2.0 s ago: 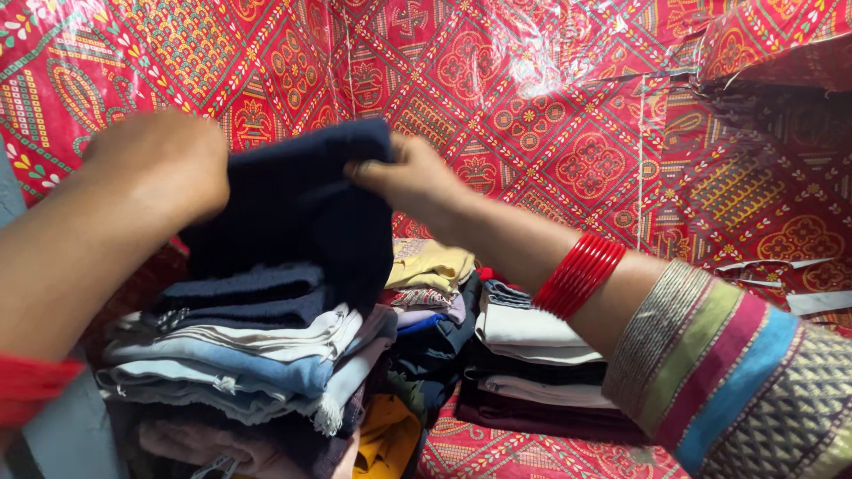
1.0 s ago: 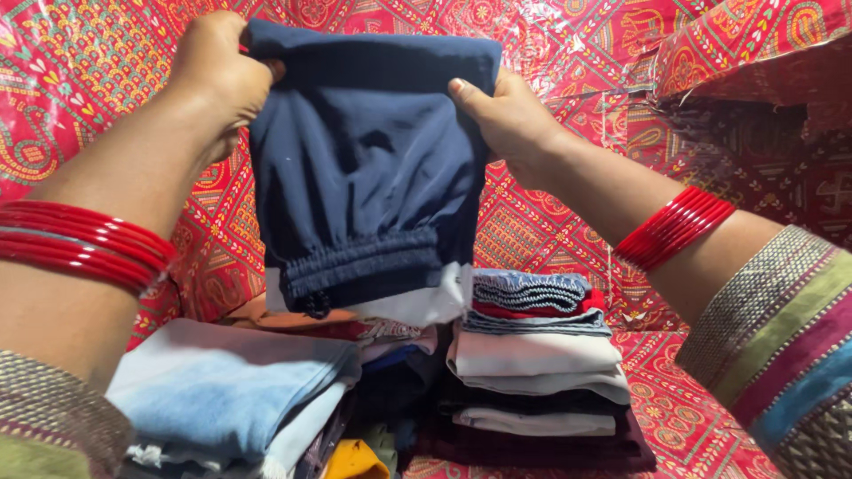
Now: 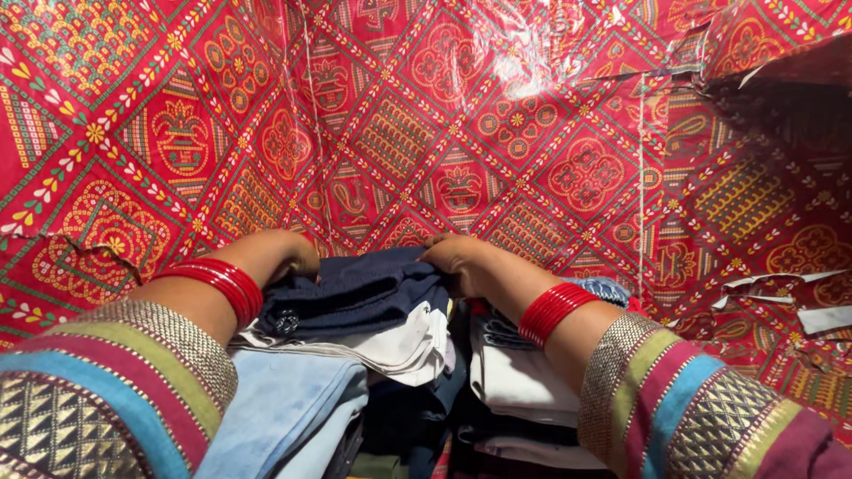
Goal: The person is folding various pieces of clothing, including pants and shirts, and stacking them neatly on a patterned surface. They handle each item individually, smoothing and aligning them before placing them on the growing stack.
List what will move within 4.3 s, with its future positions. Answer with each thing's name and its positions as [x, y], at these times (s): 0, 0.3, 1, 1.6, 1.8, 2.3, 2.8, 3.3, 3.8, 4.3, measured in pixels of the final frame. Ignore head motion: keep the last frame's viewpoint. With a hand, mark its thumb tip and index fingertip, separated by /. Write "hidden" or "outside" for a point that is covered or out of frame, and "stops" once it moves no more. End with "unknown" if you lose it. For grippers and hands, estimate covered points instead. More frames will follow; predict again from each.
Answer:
folded navy pants bundled with a white garment: [357, 303] [343, 308] [338, 303] [328, 309] [338, 308] [324, 346] stops
left hand: [316, 273]/[317, 268] [298, 259]/[317, 249] [291, 283]/[297, 278] [344, 260]/[334, 259] [353, 284]/[343, 293] [299, 302]/[309, 263] [259, 363]/[298, 312] [327, 266]/[348, 236] [373, 319]/[355, 283] [311, 248]/[314, 245]
right hand: [411, 265]/[411, 254] [402, 255]/[399, 235] [401, 273]/[405, 248] [385, 257]/[398, 239] [381, 273]/[387, 275] [356, 269]/[351, 252] [327, 361]/[319, 312] [458, 244]/[454, 226] [497, 332]/[488, 302] [484, 247]/[460, 240]

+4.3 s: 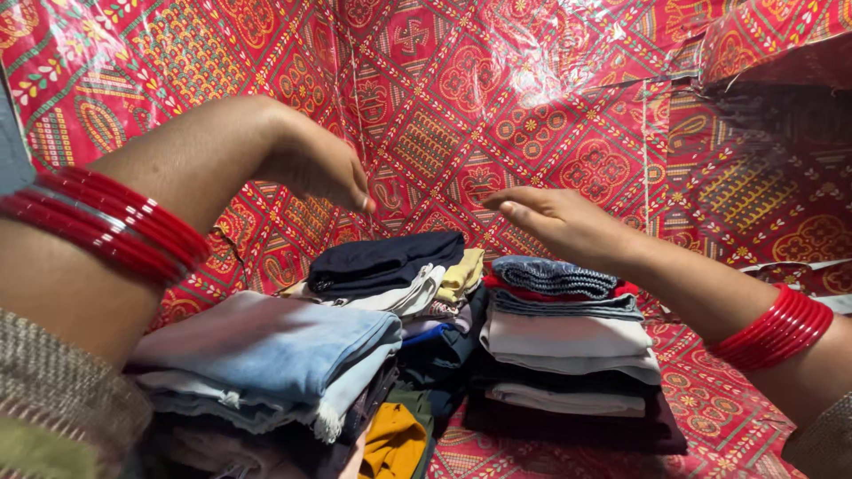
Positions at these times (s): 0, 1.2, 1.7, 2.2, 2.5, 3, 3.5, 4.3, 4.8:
folded light blue frayed jeans: [266, 355] [287, 361] [277, 358] [255, 305] [289, 186] [330, 204] [317, 193] [262, 352] [268, 371]
left hand: [374, 209]/[373, 210] [353, 314]/[339, 318] [352, 262]/[329, 287] [330, 158]/[287, 208] [317, 12]/[310, 72] [383, 29]/[355, 42] [381, 30]/[362, 35] [304, 246]/[271, 263] [294, 325]/[263, 324]
right hand: [506, 207]/[488, 205] [530, 149]/[505, 169] [552, 164]/[528, 182] [505, 202]/[480, 217] [506, 178]/[480, 194] [407, 214]/[388, 173] [371, 189]/[360, 146] [335, 323]/[324, 326] [330, 342]/[320, 357]

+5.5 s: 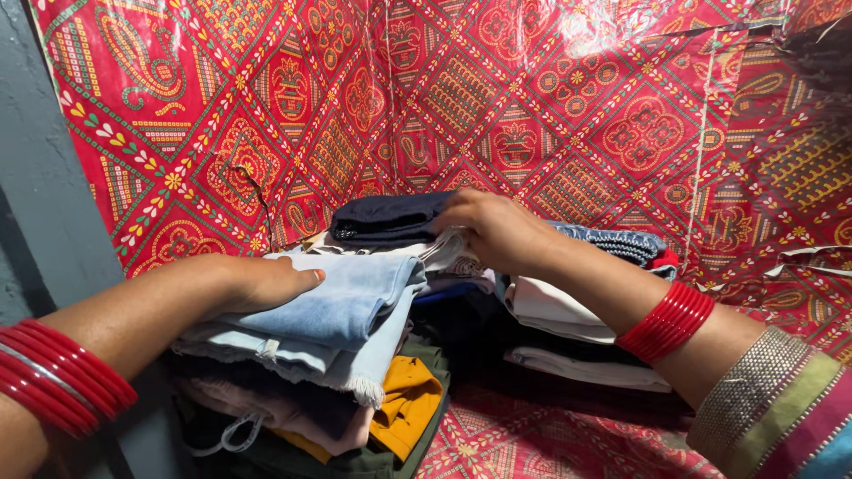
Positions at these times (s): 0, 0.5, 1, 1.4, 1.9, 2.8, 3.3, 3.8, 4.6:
folded light blue frayed jeans: [304, 313] [305, 312] [331, 291] stops
left hand: [323, 275]/[290, 269] [323, 275]/[285, 266] [310, 260]/[272, 287] [315, 294]/[299, 277] outside/[426, 423] [437, 415]/[446, 368] [352, 272]/[328, 264] [438, 287]/[385, 290] [573, 315]/[569, 242]
right hand: [467, 236]/[443, 230] [447, 268]/[428, 236] [370, 346]/[355, 272] [465, 325]/[436, 324] [447, 409]/[407, 372] [550, 348]/[522, 316] [623, 278]/[603, 226] [607, 318]/[570, 256] [618, 337]/[605, 242]

